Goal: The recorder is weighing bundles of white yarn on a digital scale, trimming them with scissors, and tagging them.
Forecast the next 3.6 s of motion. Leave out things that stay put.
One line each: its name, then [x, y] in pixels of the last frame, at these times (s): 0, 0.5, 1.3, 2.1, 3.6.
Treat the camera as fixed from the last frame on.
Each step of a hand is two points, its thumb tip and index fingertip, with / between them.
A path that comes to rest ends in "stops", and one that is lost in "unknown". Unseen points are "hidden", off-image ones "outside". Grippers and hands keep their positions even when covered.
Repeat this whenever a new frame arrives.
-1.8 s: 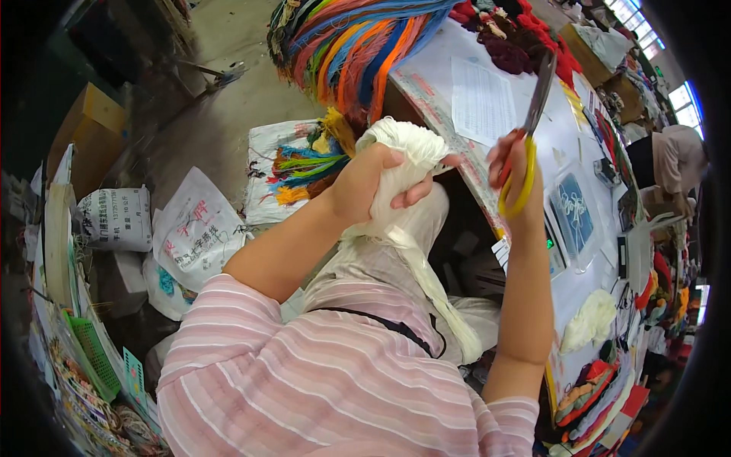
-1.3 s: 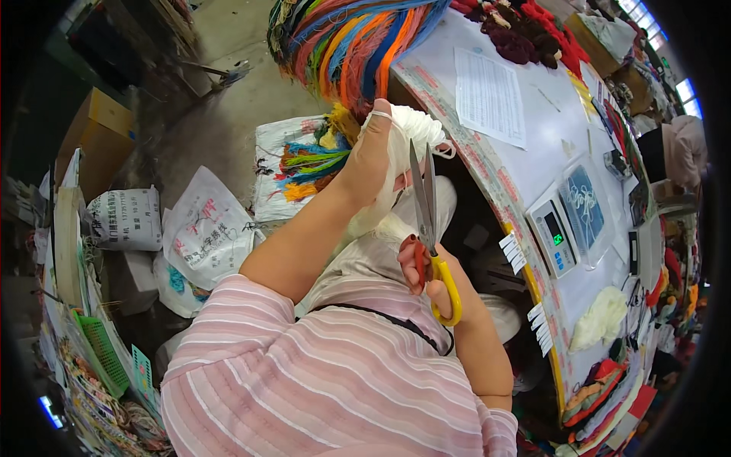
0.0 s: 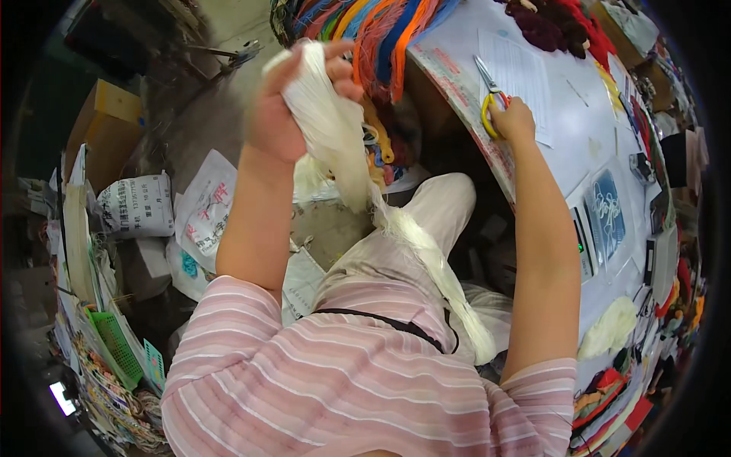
scissors with red and yellow handles: [493, 94] [492, 99] [483, 86] [520, 86] [524, 128]
large white yarn hank: [326, 114] [300, 81] [307, 49] [192, 38] [371, 149]
left hand: [283, 47]/[345, 43] [226, 16]/outside unknown
right hand: [489, 105]/[510, 109] [471, 110]/[475, 112] [441, 94]/[453, 92] [506, 86]/[517, 95] [424, 177]/[422, 173]

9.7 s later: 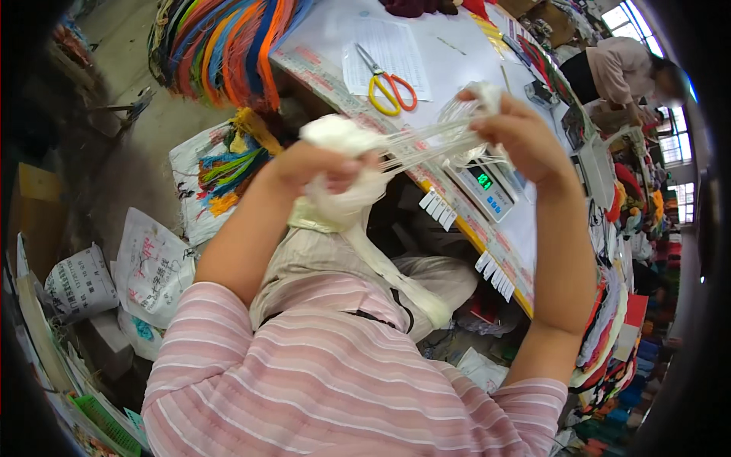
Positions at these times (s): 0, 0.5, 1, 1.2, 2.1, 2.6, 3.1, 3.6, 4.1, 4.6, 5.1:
large white yarn hank: [340, 154] [236, 209] [222, 225] [240, 218] [238, 205] [249, 199] [275, 161] [227, 152] [223, 148] [252, 157] [254, 146]
small white yarn bundle: [477, 114] [525, 102] [563, 93] [518, 130] [499, 147] [499, 147] [524, 143] [350, 109] [348, 132] [355, 128] [360, 118]
left hand: [349, 162]/[362, 162] [179, 191]/[183, 196] [192, 187]/[196, 192] [197, 184]/[201, 190] [200, 155]/[204, 162] [203, 150]/[207, 157] [262, 119]/[286, 114] [244, 129]/[292, 111] [264, 138]/[279, 128] [303, 165]/[302, 149] [281, 163]/[303, 137]

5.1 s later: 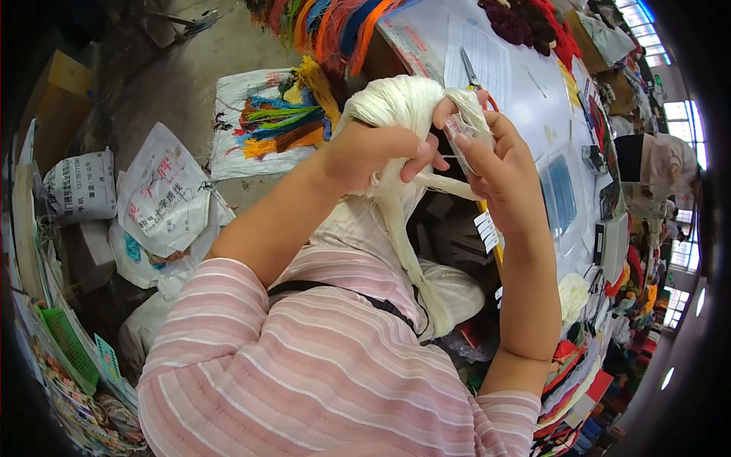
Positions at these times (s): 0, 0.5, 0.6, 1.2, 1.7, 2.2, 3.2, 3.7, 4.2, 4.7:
large white yarn hank: [394, 112] [383, 135] [387, 136] [378, 134] [369, 128] [367, 166] [443, 191] [440, 193] [433, 185] [431, 189]
small white yarn bundle: [471, 126] [449, 136] [435, 141] [438, 141] [427, 143] [442, 162] [465, 226] [464, 230] [453, 227] [456, 226]
small white paper tag: hidden hidden hidden hidden hidden hidden [489, 227] [458, 242] [450, 236] [459, 228]
left hand: [424, 145]/[446, 128] [402, 106]/[431, 103] [403, 104]/[439, 108] [406, 109]/[443, 112] [395, 105]/[428, 103] [350, 150]/[402, 104] [465, 219]/[466, 218] [464, 231]/[458, 232] [461, 227]/[454, 222] [458, 222]/[457, 224]
right hand: [465, 133]/[459, 131] [448, 133]/[432, 132] [425, 138]/[415, 138] [436, 138]/[421, 134] [421, 144]/[412, 139] [477, 167]/[474, 165] [499, 247]/[499, 249] [479, 238]/[485, 217] [465, 228]/[466, 226] [460, 245]/[466, 234]

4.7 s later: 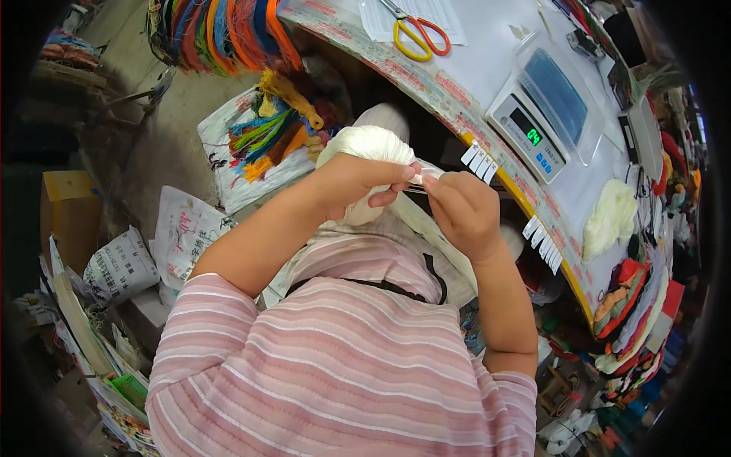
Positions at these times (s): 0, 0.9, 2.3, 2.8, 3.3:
large white yarn hank: [368, 149] [291, 123] [277, 113] [261, 117] [249, 109]
small white yarn bundle: [416, 177] [432, 158] [413, 209] stops
left hand: [413, 172]/[419, 174] [289, 105]/[308, 89] [284, 140]/[327, 66] [284, 158]/[320, 84] [264, 126]/[304, 64]
right hand: [436, 196]/[431, 181] [517, 204]/[518, 195] [308, 141]/[311, 104] [312, 136]/[315, 136] [313, 112]/[310, 116]

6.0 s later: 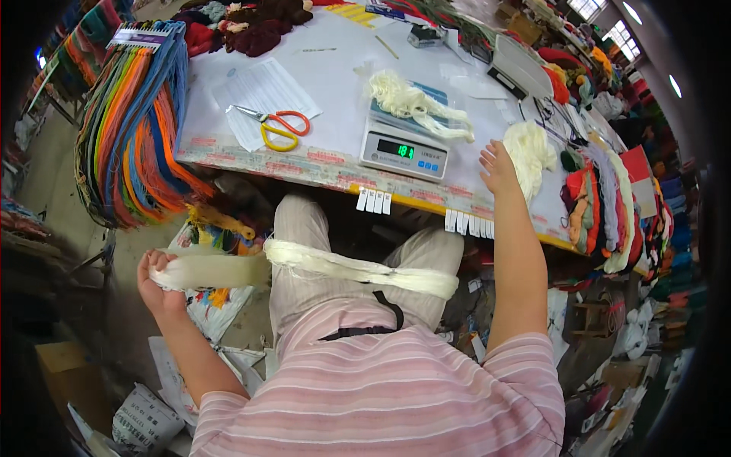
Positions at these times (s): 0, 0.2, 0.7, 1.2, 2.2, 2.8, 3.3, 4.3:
large white yarn hank: [200, 271] [196, 272] [201, 273] [203, 258] [262, 227] [271, 232] [260, 241] [261, 244]
small white yarn bundle: [413, 105] [413, 105] [413, 105] [370, 96] [318, 193] [315, 187] [319, 193] [324, 212]
small white paper tag: [362, 200] [362, 200] [362, 200] [362, 200] [350, 207] [325, 240] [323, 241] [325, 227]
left hand: [145, 253]/[147, 253] [143, 247]/[145, 247] [146, 255]/[149, 252] [185, 250]/[188, 184] [302, 218]/[307, 215] [318, 230]/[321, 229] [307, 237]/[304, 238] [312, 250]/[309, 241]
right hand: [492, 141]/[484, 147] [489, 139]/[476, 147] [482, 128]/[458, 149] [307, 151]/[308, 136] [377, 204]/[378, 208] [325, 223]/[308, 199] [327, 230]/[324, 220] [330, 236]/[324, 224]

